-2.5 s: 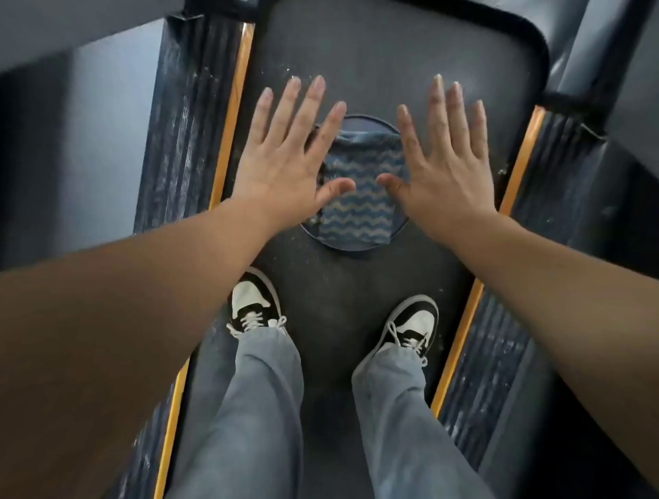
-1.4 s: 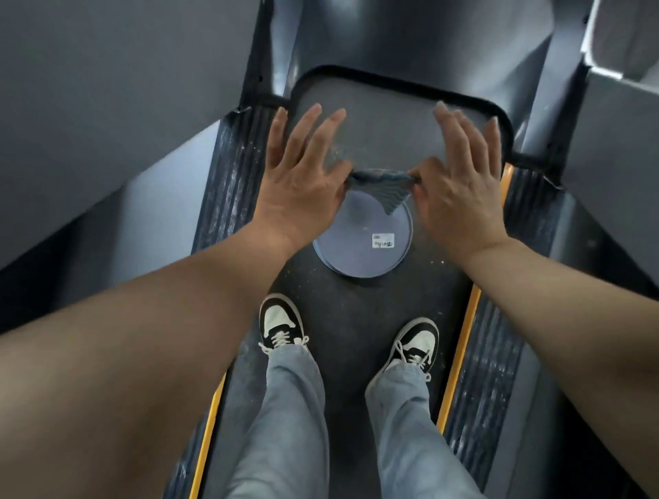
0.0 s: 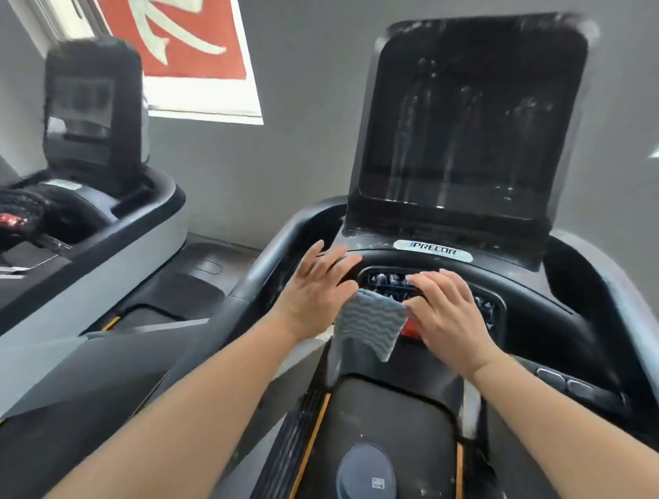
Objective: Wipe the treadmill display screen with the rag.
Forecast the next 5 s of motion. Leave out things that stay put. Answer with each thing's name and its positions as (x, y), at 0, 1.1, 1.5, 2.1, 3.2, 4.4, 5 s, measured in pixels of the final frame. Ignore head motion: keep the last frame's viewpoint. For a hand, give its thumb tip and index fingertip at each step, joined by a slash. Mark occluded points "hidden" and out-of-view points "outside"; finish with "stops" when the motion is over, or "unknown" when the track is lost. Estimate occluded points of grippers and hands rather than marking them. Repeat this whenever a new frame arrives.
blue zigzag-patterned rag: (371, 321) (502, 110) (474, 132) (527, 123) (543, 67) (532, 83) (537, 75)
left hand: (343, 284)/(346, 289) (466, 69)/(462, 67) (458, 96)/(459, 94) (508, 99)/(502, 105) (527, 53)/(517, 53) (483, 144)/(482, 107) (485, 141)/(482, 108)
right hand: (413, 305)/(413, 303) (551, 76)/(558, 72) (530, 119)/(531, 119) (570, 111)/(575, 114) (539, 78)/(547, 58) (525, 92)/(545, 68) (530, 80)/(557, 62)

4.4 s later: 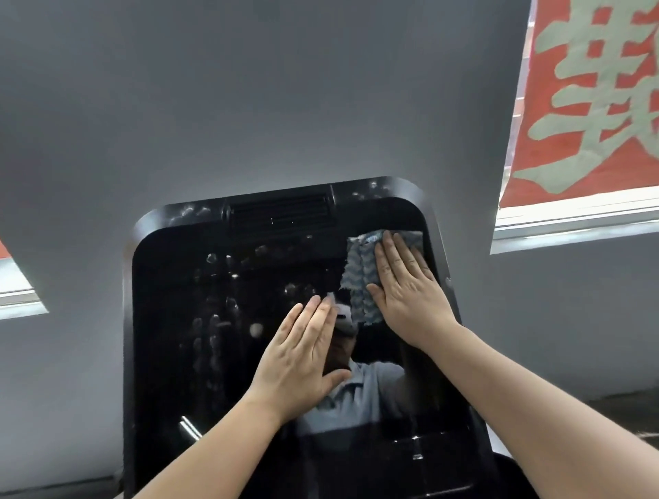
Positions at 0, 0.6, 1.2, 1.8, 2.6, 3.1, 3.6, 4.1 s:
blue zigzag-patterned rag: (379, 275) (382, 265) (381, 255) stops
right hand: (373, 280)/(385, 243) (373, 267)/(395, 234) (369, 263)/(389, 227) (368, 262)/(388, 210) (350, 267)/(371, 225) (356, 279)/(373, 238) (370, 276)/(375, 244) (371, 252)/(380, 226)

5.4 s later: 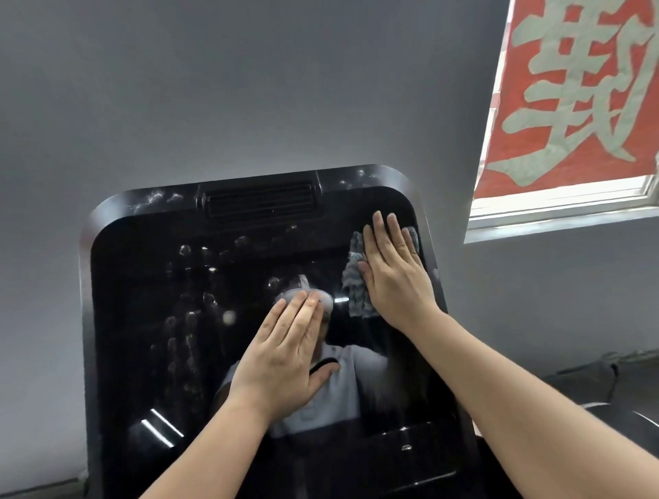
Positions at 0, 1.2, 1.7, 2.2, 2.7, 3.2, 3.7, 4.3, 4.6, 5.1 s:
blue zigzag-patterned rag: (377, 271) (395, 333) (383, 356) (335, 255) (341, 252) (324, 250) (210, 262) (155, 270) (282, 251) (226, 272)
left hand: (333, 357)/(310, 301) (334, 355)/(311, 298) (335, 362)/(308, 301) (335, 356)/(311, 300) (156, 324)/(125, 278) (142, 281)/(87, 234) (128, 273)/(86, 239) (103, 272)/(80, 237) (104, 273)/(81, 237) (114, 275)/(79, 237)
right hand: (364, 261)/(374, 228) (376, 325)/(382, 292) (363, 352)/(368, 315) (322, 246)/(336, 211) (334, 254)/(351, 244) (316, 248)/(342, 233) (208, 267)/(217, 240) (145, 288)/(150, 253) (278, 258)/(305, 238) (228, 275)/(230, 243)

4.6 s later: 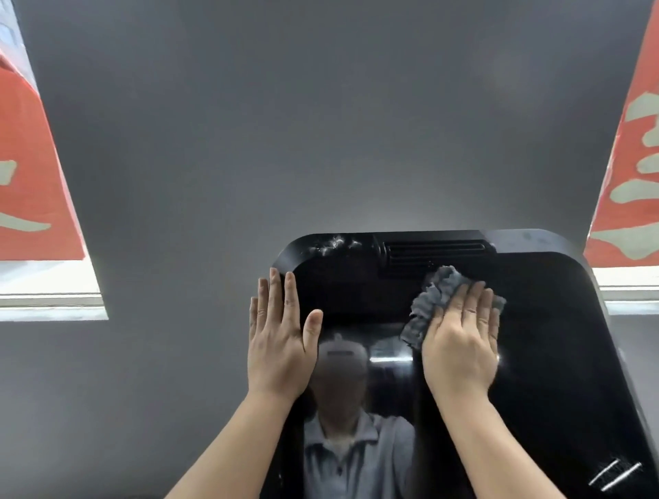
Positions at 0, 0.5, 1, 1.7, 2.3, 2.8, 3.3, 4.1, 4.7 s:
blue zigzag-patterned rag: (448, 308) (395, 322) (406, 303) (318, 332) (309, 400) (317, 470) (318, 382) outside (324, 485)
left hand: (314, 310)/(284, 274) (322, 313)/(283, 273) (325, 316)/(284, 273) (351, 458)/(297, 385) outside/(270, 476) outside/(277, 476) outside/(274, 478) outside/(273, 480) outside/(272, 479)
right hand: (447, 315)/(472, 297) (399, 325)/(399, 293) (396, 310)/(422, 290) (309, 361)/(306, 313) (311, 421)/(302, 365) outside/(301, 453) (317, 411)/(316, 358) outside outside/(322, 457)

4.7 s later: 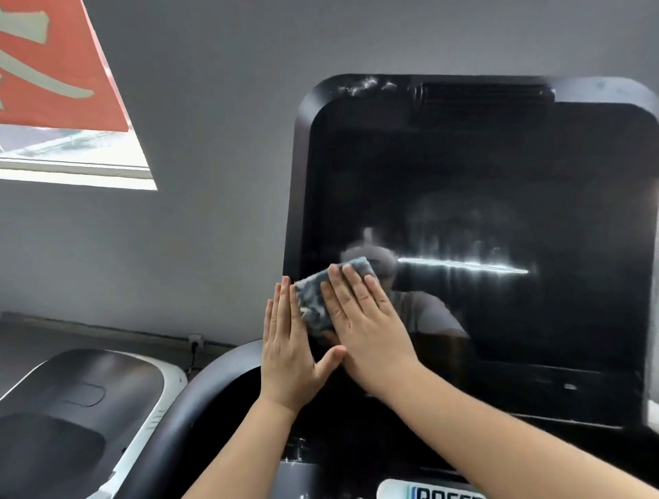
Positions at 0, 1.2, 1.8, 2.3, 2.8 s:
blue zigzag-patterned rag: (333, 295) (485, 380) (427, 360) (591, 381) (584, 381)
left hand: (344, 337)/(290, 288) (338, 330)/(289, 286) (359, 351)/(317, 293) (490, 412)/(477, 336) (482, 407)/(463, 331)
right hand: (329, 326)/(333, 276) (479, 404)/(495, 354) (422, 388)/(430, 335) (579, 396)/(597, 353) (570, 401)/(589, 353)

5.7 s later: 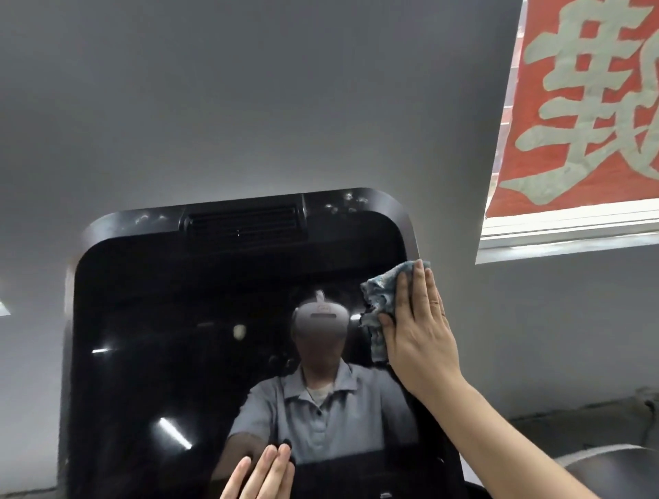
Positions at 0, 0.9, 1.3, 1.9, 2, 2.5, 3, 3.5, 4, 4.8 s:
blue zigzag-patterned rag: (394, 307) (364, 226) (352, 224) (338, 224) (333, 228) (352, 258) (303, 278) (298, 282) (315, 406) (259, 487)
right hand: (387, 313)/(406, 275) (346, 206)/(359, 178) (338, 208)/(356, 183) (312, 210)/(324, 185) (311, 219)/(319, 192) (334, 264)/(343, 229) (270, 289)/(281, 258) (271, 293)/(274, 270) (288, 431)/(292, 387) outside/(233, 471)

